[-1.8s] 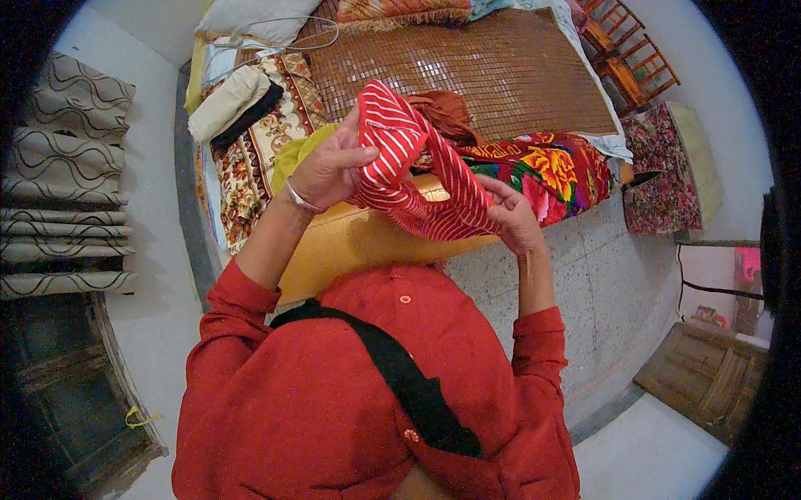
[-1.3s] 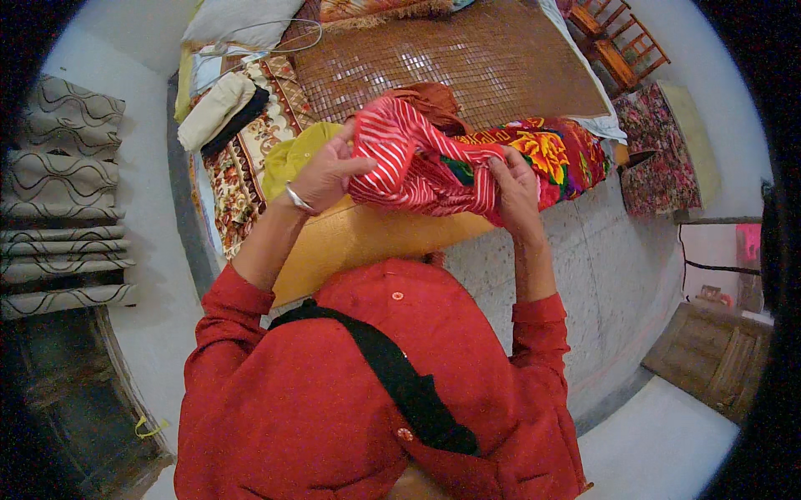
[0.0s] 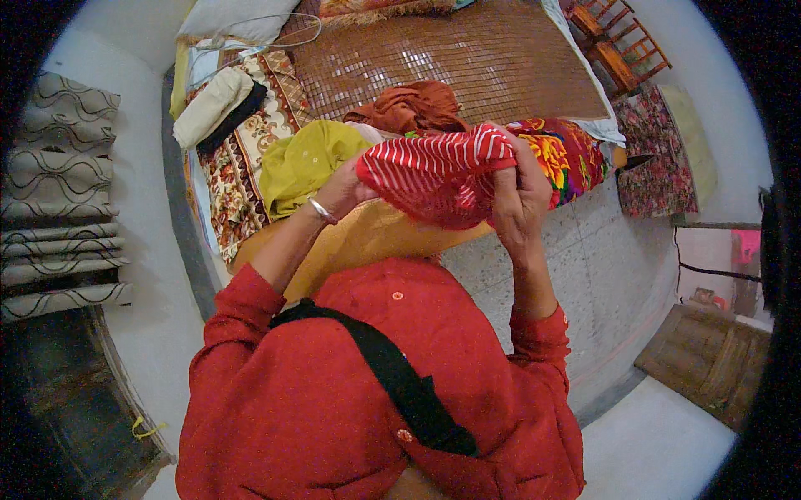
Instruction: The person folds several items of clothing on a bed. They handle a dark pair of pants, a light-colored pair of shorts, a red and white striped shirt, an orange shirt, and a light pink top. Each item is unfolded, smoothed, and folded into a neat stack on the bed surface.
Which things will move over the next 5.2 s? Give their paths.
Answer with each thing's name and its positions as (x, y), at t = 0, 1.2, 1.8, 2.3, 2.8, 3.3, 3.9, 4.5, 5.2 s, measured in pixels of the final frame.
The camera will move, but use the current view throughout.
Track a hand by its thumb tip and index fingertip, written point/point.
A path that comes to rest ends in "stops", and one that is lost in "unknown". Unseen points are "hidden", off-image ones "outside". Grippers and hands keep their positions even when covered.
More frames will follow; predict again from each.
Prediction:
red and white striped garment: (436, 172) (427, 189) (427, 187) (444, 171) (434, 140) (452, 100) (487, 217) (480, 189) (487, 186)
left hand: (373, 156)/(388, 145) (410, 151)/(413, 160) (409, 159)/(422, 160) (396, 165)/(407, 143) (316, 102)/(337, 94) (328, 56)/(351, 50) (415, 256)/(423, 250) (417, 162)/(411, 141) (422, 201)/(428, 190)
right hand: (498, 152)/(492, 128) (450, 185)/(459, 183) (435, 203)/(433, 198) (518, 171)/(519, 162) (564, 159)/(561, 143) (603, 131)/(601, 115) (578, 242)/(577, 233) (569, 170)/(565, 166) (534, 211)/(535, 202)

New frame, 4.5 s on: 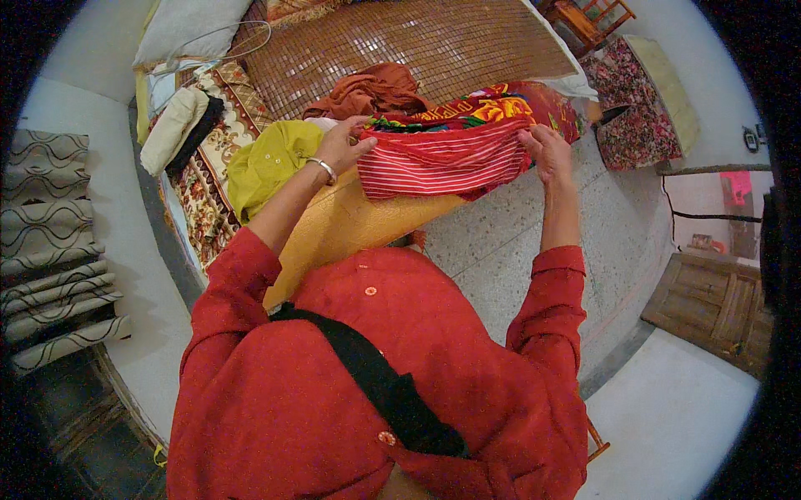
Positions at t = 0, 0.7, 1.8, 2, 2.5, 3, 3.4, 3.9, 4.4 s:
red and white striped garment: (444, 162) (452, 158) (420, 180) (420, 179) (415, 183) (392, 188) (393, 188) (422, 181) (417, 180)
left hand: (375, 146)/(367, 126) (388, 184)/(392, 172) (367, 185)/(359, 178) (363, 184)/(357, 179) (352, 184)/(349, 182) (355, 185)/(353, 183) (371, 181)/(370, 178) (401, 181)/(397, 174) (407, 196)/(392, 177)
right hand: (536, 129)/(532, 126) (506, 176)/(505, 167) (438, 177)/(447, 146) (440, 176)/(452, 150) (479, 159)/(495, 148) (426, 163)/(437, 148) (412, 187)/(417, 160) (457, 170)/(462, 166) (436, 165)/(447, 160)

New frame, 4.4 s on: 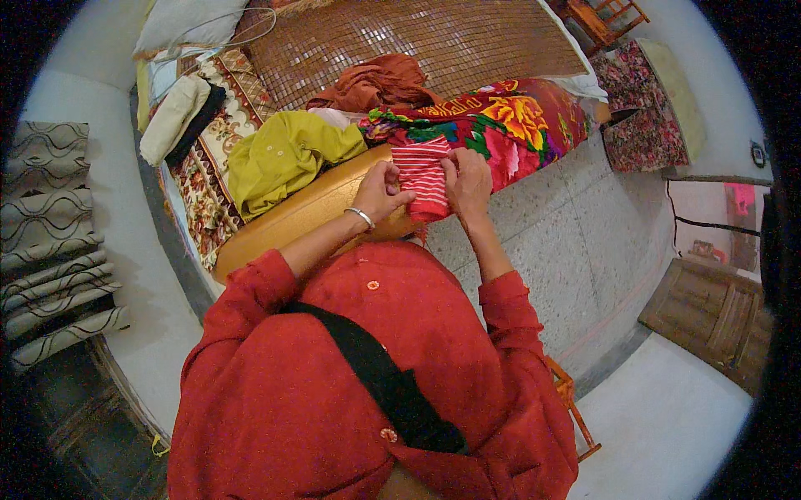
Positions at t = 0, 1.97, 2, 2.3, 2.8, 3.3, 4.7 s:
red and white striped garment: (423, 177) (169, 122) (170, 117) (162, 123) stops
yellow-green buttoned shirt: (284, 157) (284, 157) (284, 157) (284, 157) (280, 160) (232, 182) (231, 191)
orange ruffled blouse: (377, 84) (377, 84) (377, 84) (377, 84) (377, 84) (377, 91) (333, 151)
left hand: (412, 193)/(397, 173) (165, 144)/(153, 146) (170, 141)/(155, 141) (257, 146)/(247, 125) (261, 176)/(269, 167) (184, 213)/(190, 198) (346, 161)/(351, 141)
right hand: (443, 163)/(454, 158) (354, 198)/(349, 181) (355, 199)/(350, 183) (356, 199)/(351, 183) (350, 164)/(350, 151) (368, 112)/(374, 107) (371, 152)/(374, 140)

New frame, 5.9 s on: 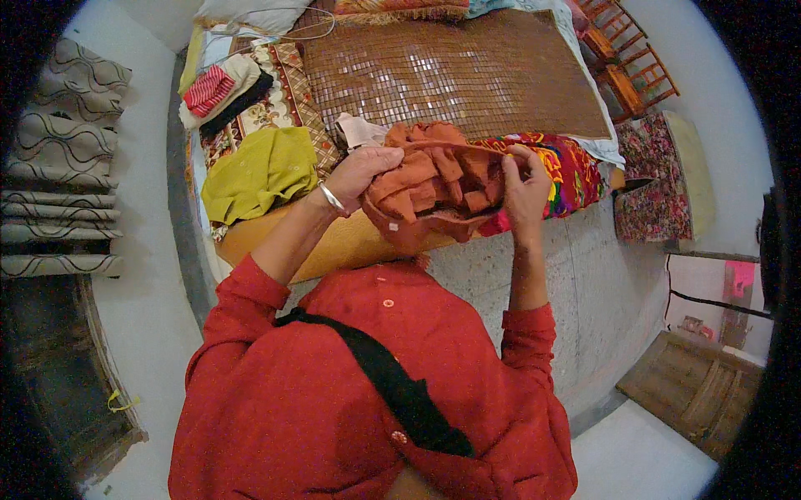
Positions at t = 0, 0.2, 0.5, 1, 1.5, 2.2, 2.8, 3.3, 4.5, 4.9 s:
orange ruffled blouse: (432, 185) (420, 175) (441, 188) (432, 166) (442, 183) (428, 178) (420, 173) (419, 167) (452, 144) (464, 149)
left hand: (400, 153)/(415, 159) (417, 163)/(425, 159) (482, 292)/(502, 280) (453, 216)/(460, 203) (442, 187)/(443, 176) (446, 229)/(446, 226) (323, 120)/(334, 120) (375, 137)/(388, 109) (439, 169)/(436, 146) (449, 166)/(449, 155)
right hand: (507, 154)/(506, 155) (448, 192)/(449, 185) (451, 227)/(453, 210) (445, 202)/(449, 185) (427, 182)/(432, 164) (433, 196)/(439, 176) (567, 204)/(563, 182) (483, 173)/(477, 165) (467, 137)/(451, 118) (472, 154)/(454, 133)

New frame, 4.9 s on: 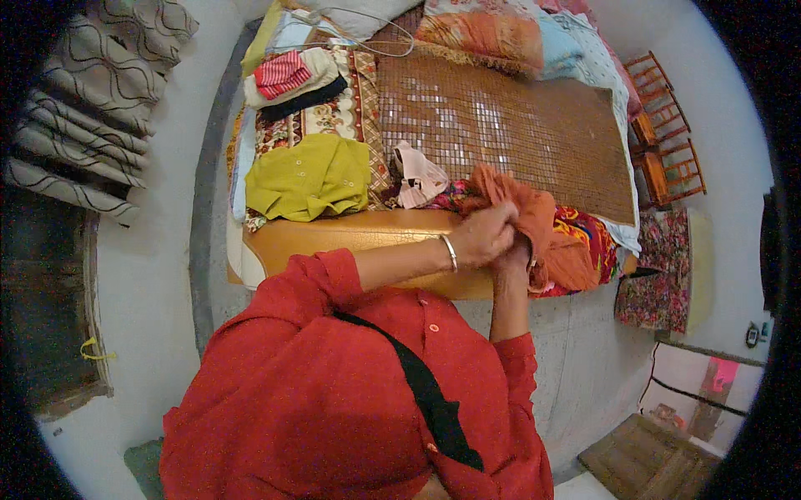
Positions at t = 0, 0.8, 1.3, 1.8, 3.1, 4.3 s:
orange ruffled blouse: (528, 222) (499, 235) (505, 233) (498, 238) (547, 206) (513, 205)
left hand: (511, 234)/(513, 224) (512, 308)/(519, 303) (505, 291)/(501, 285) (463, 178)/(467, 174) (526, 284)/(560, 272) (510, 214)/(511, 171)
right hand: (530, 226)/(519, 202) (510, 278)/(510, 259) (495, 278)/(496, 260) (468, 241)/(469, 222) (528, 238)/(537, 219) (511, 216)/(516, 200)

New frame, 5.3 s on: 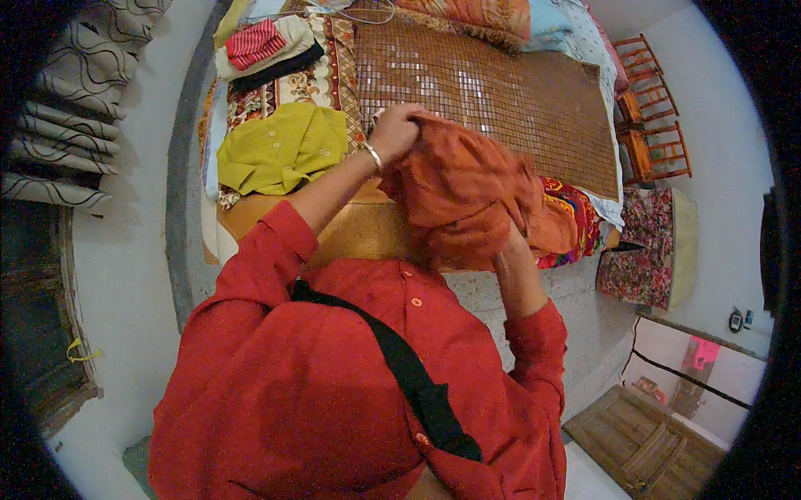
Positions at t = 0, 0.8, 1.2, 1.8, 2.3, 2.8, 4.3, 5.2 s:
orange ruffled blouse: (469, 190) (492, 122) (475, 110) (445, 207) (429, 92) (490, 58) (466, 90) (480, 121)
left hand: (414, 124)/(426, 116) (405, 54)/(445, 20) (467, 100)/(478, 30) (417, 176)/(410, 184) outside outside (398, 1)/outside (481, 54)/(512, 11)
right hand: (436, 199)/(426, 179) (657, 160)/(675, 146) (430, 184)/(427, 149) (501, 177)/(488, 180) (560, 102)/(560, 82) (655, 42)/(637, 14) (569, 57)/(556, 51) (532, 79)/(513, 49)

